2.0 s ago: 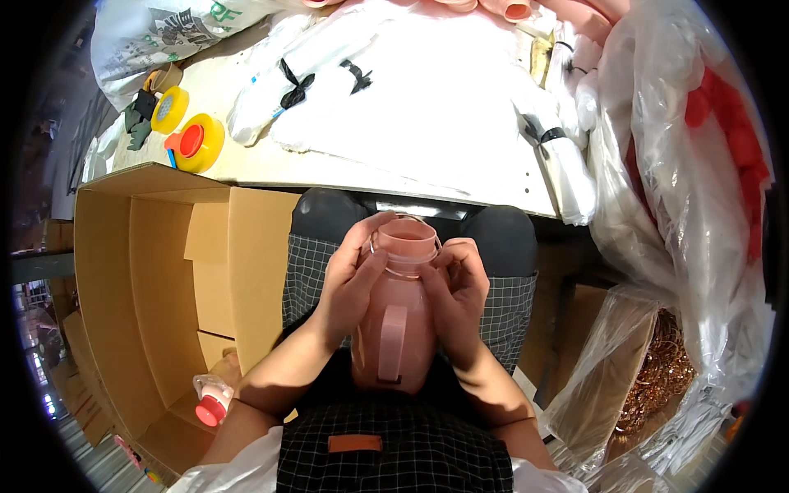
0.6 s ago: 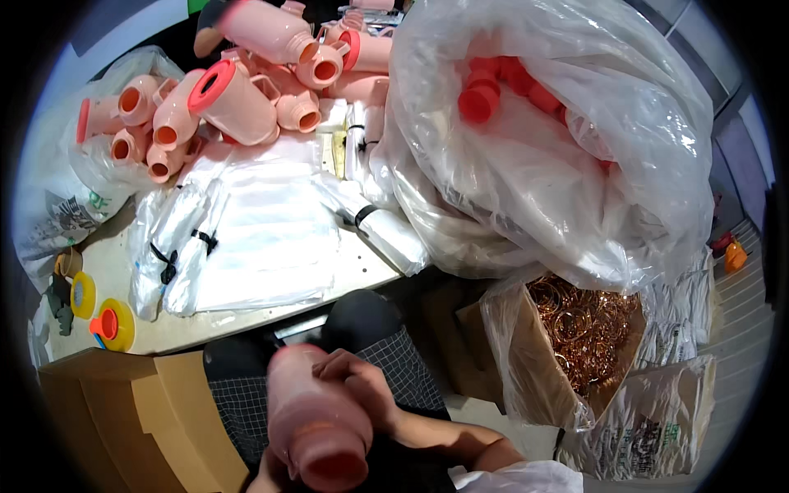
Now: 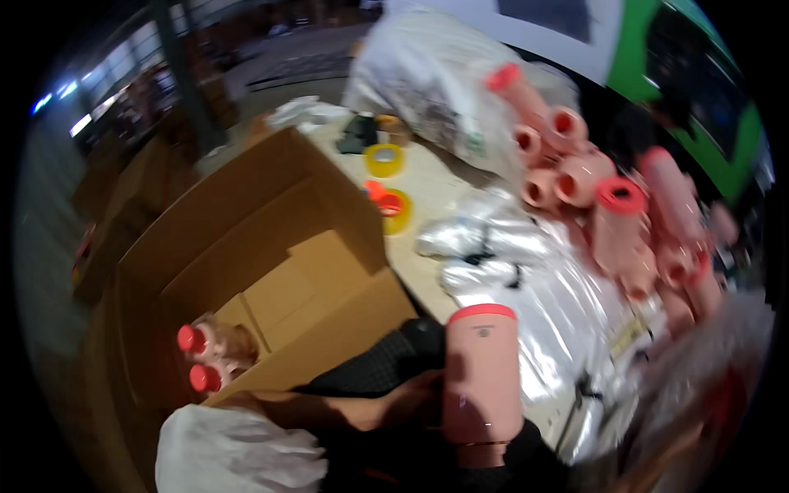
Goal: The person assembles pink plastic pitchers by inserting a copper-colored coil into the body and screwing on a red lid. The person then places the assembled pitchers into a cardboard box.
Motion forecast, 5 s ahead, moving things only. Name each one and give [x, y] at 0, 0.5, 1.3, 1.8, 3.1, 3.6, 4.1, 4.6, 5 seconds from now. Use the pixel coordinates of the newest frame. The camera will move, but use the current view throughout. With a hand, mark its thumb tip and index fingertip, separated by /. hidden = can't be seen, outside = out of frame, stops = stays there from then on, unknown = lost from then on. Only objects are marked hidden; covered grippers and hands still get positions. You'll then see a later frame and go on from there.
pink plastic pitcher: [482, 380] [464, 372] [438, 448] [447, 456] [468, 467] [468, 467] [468, 467] [468, 467] [481, 426]
small clear plastic bag: hidden hidden [504, 329] [543, 404] [540, 424] [539, 434] [543, 433] [535, 440] [495, 416]
left hand: [450, 393]/[462, 375] [419, 381]/[443, 364] [497, 339]/[500, 334] [546, 413]/[540, 422] [526, 418]/[529, 425] [513, 413]/[521, 419] [519, 408]/[522, 417] [511, 415]/[521, 413] [474, 386]/[477, 392]
right hand: [690, 429]/[688, 418] [445, 467]/[474, 440] [486, 453]/[497, 420] [545, 428]/[539, 439] [529, 441]/[532, 433] [515, 440]/[524, 434] [529, 443]/[536, 437] [530, 485]/[532, 479] [511, 449]/[511, 444]

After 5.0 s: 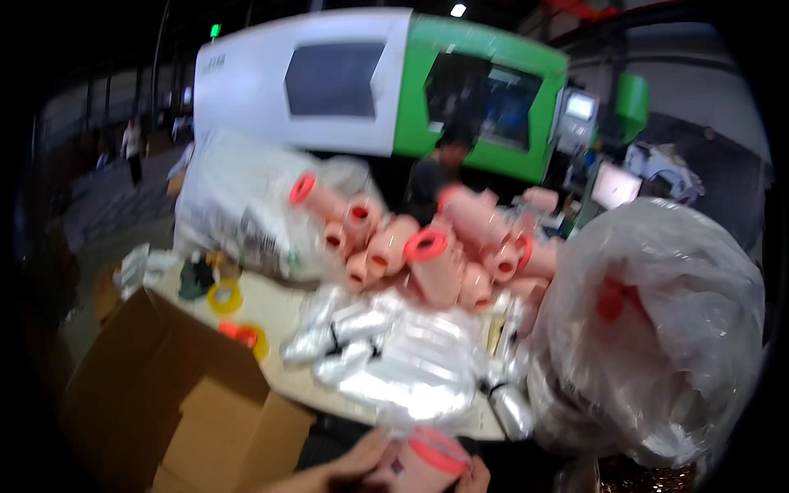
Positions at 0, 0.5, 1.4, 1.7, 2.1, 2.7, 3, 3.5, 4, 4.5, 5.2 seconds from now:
pink plastic pitcher: [422, 463] [354, 485] outside [166, 462] stops
pink plastic pitcher: [432, 267] [432, 267] [432, 267] [434, 272] [394, 454] outside outside outside outside outside outside
copper-colored ring: hidden hidden hidden hidden hidden hidden hidden [458, 453] [414, 487] outside outside
small clear plastic bag: [422, 449] [345, 477] outside [167, 460] stops
left hand: [393, 442]/[399, 446] outside outside/[161, 481] [257, 467]/[256, 445] [388, 448]/[385, 428] [373, 445]/[388, 440] [388, 455]/[398, 443] [402, 447]/[422, 434] [397, 476]/[405, 458] [388, 481]/[404, 464] [362, 489]/outside
right hand: [466, 464]/[464, 462] outside [413, 364]/[422, 353] [439, 275]/[436, 255] [444, 466]/[472, 437] [580, 484]/[584, 480] [617, 477]/[617, 471] [499, 457]/[494, 446] [434, 484]/[429, 469] [438, 481]/[430, 467] [460, 488]/[443, 472]

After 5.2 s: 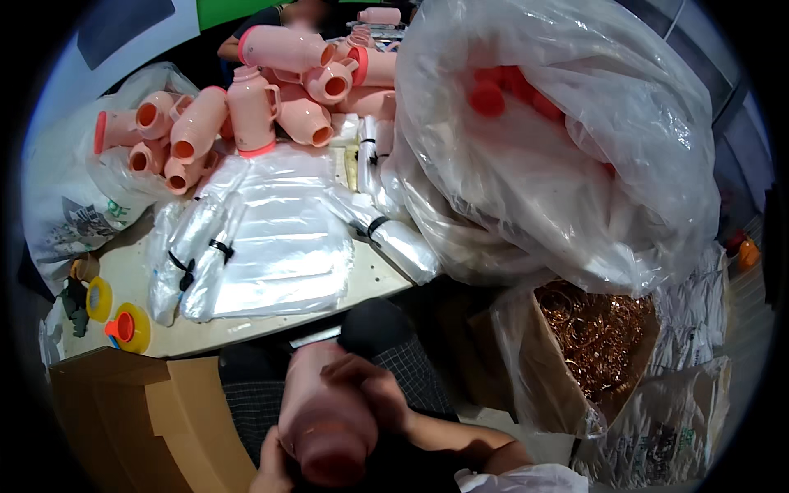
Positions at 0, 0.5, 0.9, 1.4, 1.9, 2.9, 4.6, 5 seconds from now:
pink plastic pitcher: [327, 413] [333, 360] [268, 332] [328, 406] [336, 393] [345, 391] hidden hidden
copper-colored ring: [330, 441] [325, 399] [321, 365] hidden hidden hidden hidden hidden
small clear plastic bag: hidden hidden hidden hidden [281, 272] [328, 301] hidden hidden
left hand: [285, 420]/[306, 416] [326, 409]/[306, 378] [264, 372]/[259, 345] [307, 427]/[300, 399] [284, 288]/[280, 290] [283, 297]/[291, 308] unknown
right hand: [364, 388]/[335, 372] [484, 113]/[486, 114] [484, 166]/[484, 155] [383, 355]/[372, 314] [365, 364]/[341, 330] [368, 296]/[369, 292] [626, 190]/[598, 177] [659, 72]/[647, 73]

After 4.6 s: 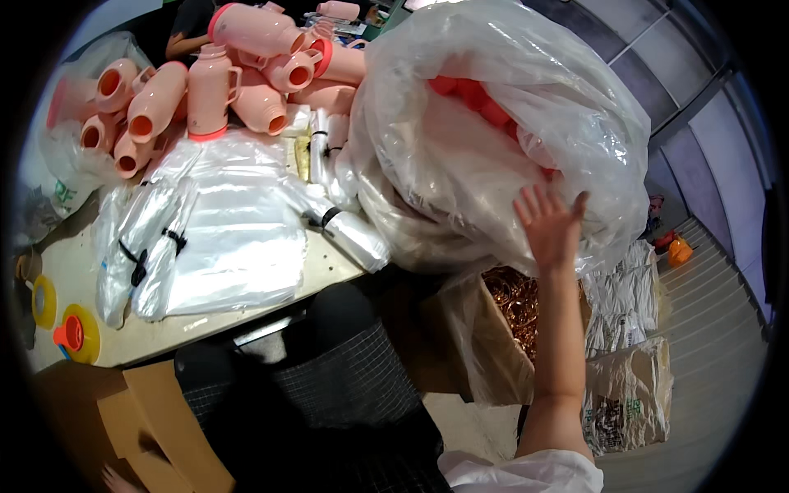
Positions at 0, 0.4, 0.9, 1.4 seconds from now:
large plastic bag of red lids: [493, 142] [508, 142] [515, 152] [478, 130]
right hand: [572, 192]/[546, 180] [613, 97]/[600, 96] [600, 151]/[593, 150] [422, 200]/[417, 193]

